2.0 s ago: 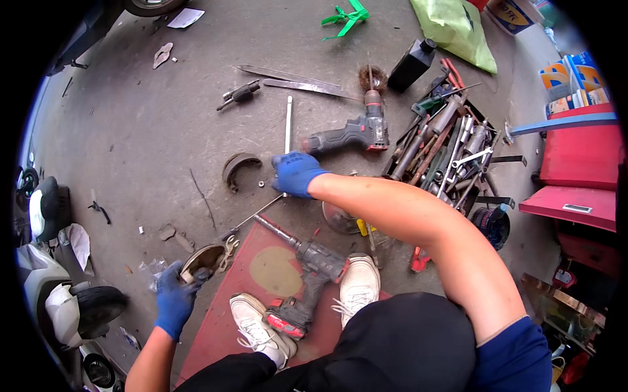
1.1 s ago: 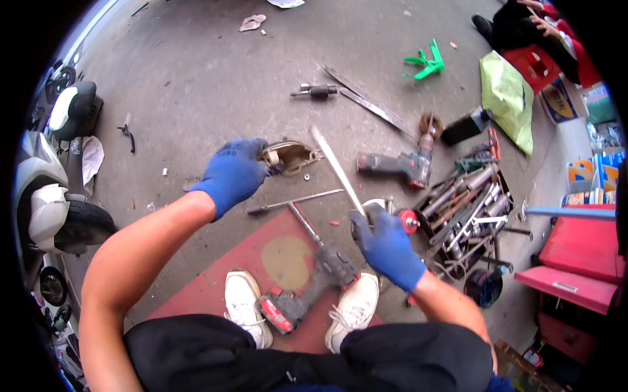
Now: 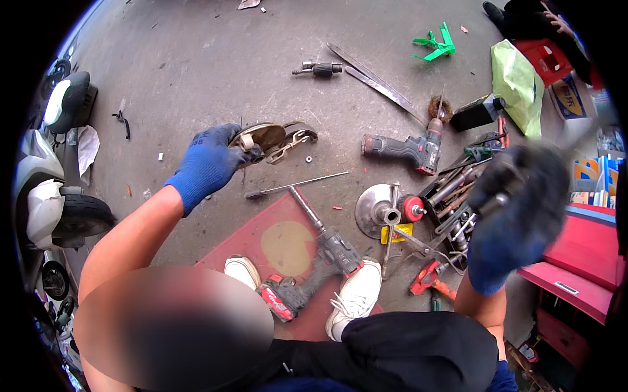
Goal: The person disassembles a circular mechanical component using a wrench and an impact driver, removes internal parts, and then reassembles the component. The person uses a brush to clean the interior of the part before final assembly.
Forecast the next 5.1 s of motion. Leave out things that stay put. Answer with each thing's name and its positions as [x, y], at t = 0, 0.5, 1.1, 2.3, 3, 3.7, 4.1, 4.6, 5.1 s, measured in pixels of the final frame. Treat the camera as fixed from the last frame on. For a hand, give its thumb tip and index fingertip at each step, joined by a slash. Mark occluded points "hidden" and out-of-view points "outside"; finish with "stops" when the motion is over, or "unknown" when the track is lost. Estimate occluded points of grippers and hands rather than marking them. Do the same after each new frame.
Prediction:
round metal brake backing plate: [259, 142] [269, 148] [280, 142] [264, 151] [262, 174] [268, 148] [269, 148] [264, 154] [263, 170]
long silver socket wrench: [554, 162] [566, 178] [341, 174] [521, 174] [402, 170] [343, 172] [348, 141] [342, 168] [408, 133]
metal brake lever arm: [286, 147] [299, 152] [299, 158] [294, 158] [290, 180] [293, 156] [303, 150] [294, 160] [305, 143]
left hand: [253, 149]/[243, 142] [260, 150]/[252, 145] [273, 147]/[259, 138] [254, 154]/[244, 149] [254, 177]/[245, 172] [257, 151]/[246, 148] [262, 153]/[248, 150] [255, 162]/[244, 159] [238, 169]/[254, 170]
right hand: [501, 175]/[498, 147] [489, 176]/[477, 170] [364, 212]/[366, 202] [460, 195]/[460, 170] [402, 199]/[390, 170] [376, 218]/[378, 200] [390, 207]/[384, 193] [367, 213]/[376, 200] [420, 160]/[430, 153]

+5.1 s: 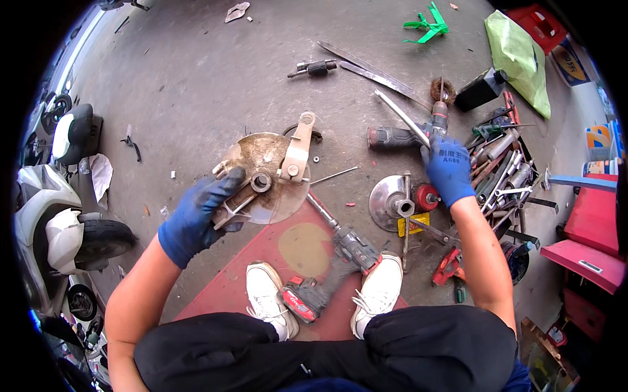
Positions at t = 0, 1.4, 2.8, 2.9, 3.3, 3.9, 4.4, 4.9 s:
round metal brake backing plate: [262, 179] [301, 205] [251, 234] [251, 229] [297, 229] [314, 223] [342, 221] [324, 220]
black and red impact driver: [345, 255] [345, 255] [340, 259] [343, 262] [507, 320] [472, 321] [453, 305] [455, 309]
metal brake lever arm: [298, 147] [341, 188] [274, 223] [274, 222] [328, 239] [327, 198] [344, 195] [311, 201]
left hand: [237, 182]/[254, 181] [275, 233]/[288, 202] [238, 236]/[246, 234] [237, 229]/[245, 231] [286, 230]/[293, 227] [298, 234]/[308, 224] [305, 243]/[308, 218] [313, 211]/[313, 194]
right hand: [423, 146]/[433, 137] [358, 162]/[354, 145] [330, 257]/[356, 229] [336, 259]/[358, 223] [501, 324]/[529, 296] [471, 315]/[477, 302] [453, 293]/[462, 283] [460, 290]/[464, 283]

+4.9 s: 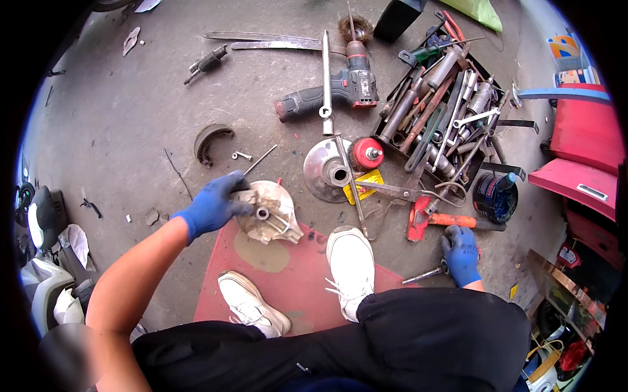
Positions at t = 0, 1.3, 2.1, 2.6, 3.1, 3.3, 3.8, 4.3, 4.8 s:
round metal brake backing plate: [266, 212] [283, 210] [282, 211] [281, 211] [282, 212] [282, 212] [282, 214] [280, 234] [278, 239]
long green-handled screwdriver: hidden [416, 210] [372, 238] [353, 219] [350, 212] [348, 226] [359, 224] hidden hidden
metal brake lever arm: [245, 198] [258, 200] [255, 204] [253, 204] [253, 205] [253, 211] [254, 213] [255, 246] [254, 263]
left hand: [251, 207]/[246, 189] [263, 207]/[254, 200] [259, 211]/[252, 203] [262, 212]/[253, 204] [262, 213]/[252, 205] [252, 220]/[250, 207] [251, 225]/[250, 212] [257, 262]/[253, 243] [249, 278]/[250, 258]
right hand: [447, 239]/[450, 230] [425, 248]/[437, 238] [401, 259]/[403, 242] [373, 231]/[375, 209] [368, 227]/[372, 205] [364, 239]/[366, 225] [367, 233]/[367, 207] [284, 232]/[286, 205] [283, 248]/[288, 227]

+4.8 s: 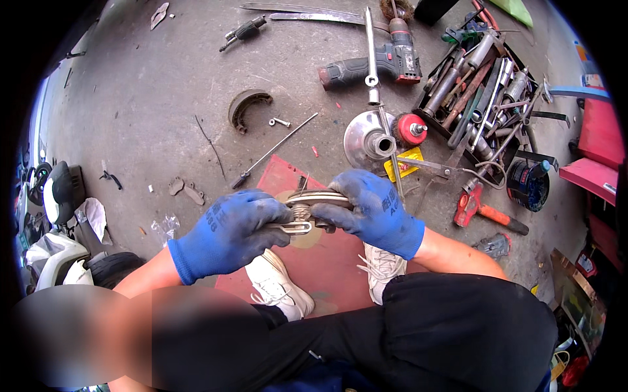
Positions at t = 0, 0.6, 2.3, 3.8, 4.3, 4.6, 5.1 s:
round metal brake backing plate: [319, 206] [318, 214] [316, 227] [318, 225] [323, 219] [344, 216] [340, 209]
metal brake lever arm: [292, 228] [297, 236] [285, 212] [292, 223] [262, 144] [268, 134] [290, 146]
small coiled return spring: [301, 212] [302, 217] hidden hidden [309, 198] [327, 190] [322, 196]
left hand: [284, 245]/[288, 223] [283, 254]/[286, 231] [300, 230]/[294, 194] [304, 236]/[298, 210] [282, 155]/[273, 140] [278, 141]/[272, 138] [318, 201]/[324, 174]
right hand: [323, 217]/[331, 194] [318, 223]/[336, 202] [304, 192]/[317, 193] [313, 203]/[301, 188] [320, 189]/[336, 191] [342, 186]/[353, 192] [340, 185]/[351, 183]

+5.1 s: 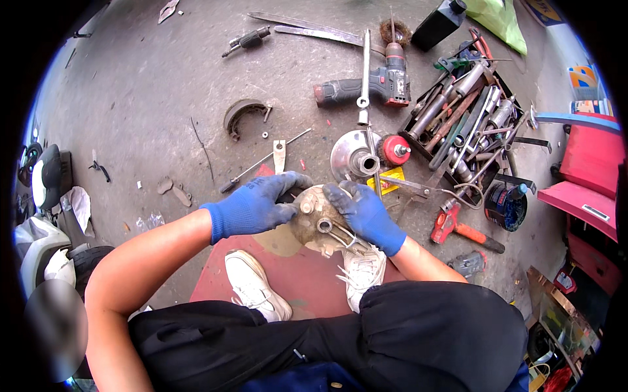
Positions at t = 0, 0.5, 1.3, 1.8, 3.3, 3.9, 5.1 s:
round metal brake backing plate: [323, 220] [320, 225] [317, 225] [317, 223] [390, 172] [388, 167] [395, 153]
small coiled return spring: [306, 207] [303, 206] [304, 203] hidden [304, 141] stops
long steel axle bolt: [376, 171] [376, 171] [376, 171] [376, 171] [376, 171] [376, 171] [427, 165]
left hand: [303, 212]/[311, 186] [313, 215]/[303, 197] [316, 211]/[303, 195] [309, 207]/[300, 195] [328, 178]/[335, 153] [372, 189]/[366, 159] [388, 215]/[386, 210]
right hand: [324, 198]/[334, 196] [327, 198]/[337, 206] [328, 194]/[336, 205] [324, 190]/[335, 194] [390, 146]/[391, 144] [371, 143]/[377, 131] [434, 240]/[432, 223]

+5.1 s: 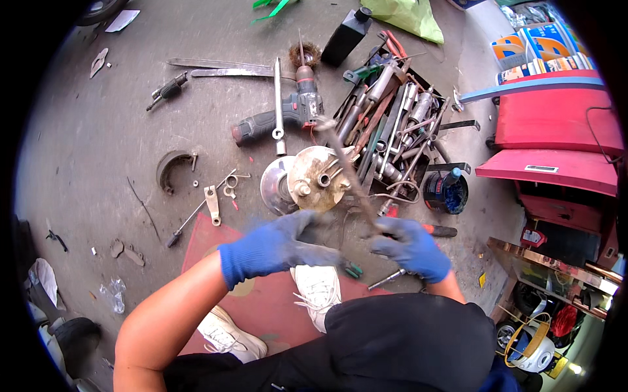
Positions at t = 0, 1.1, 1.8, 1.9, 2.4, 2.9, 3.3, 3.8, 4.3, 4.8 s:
long steel axle bolt: [350, 176] [366, 197] [371, 205] [369, 203] [357, 194] [353, 188] [349, 187] [352, 185] [367, 180] [359, 177]
red hammer with orange handle: [394, 216] hidden hidden hidden hidden hidden [509, 186] hidden hidden [545, 144]
left hand: [318, 238]/[316, 232] [412, 210]/[401, 183] [419, 215]/[403, 196] [418, 214]/[402, 192] [401, 206]/[386, 174] [391, 191]/[382, 158] [393, 185]/[379, 160] [393, 178]/[380, 155] [408, 187]/[396, 155] [399, 176]/[384, 147]
right hand: [373, 246]/[367, 232] [379, 196]/[382, 182] [381, 199]/[385, 186] [381, 199]/[386, 186] [383, 201]/[388, 189] [401, 229]/[405, 217] [501, 230]/[499, 224] [610, 204]/[604, 201] unknown

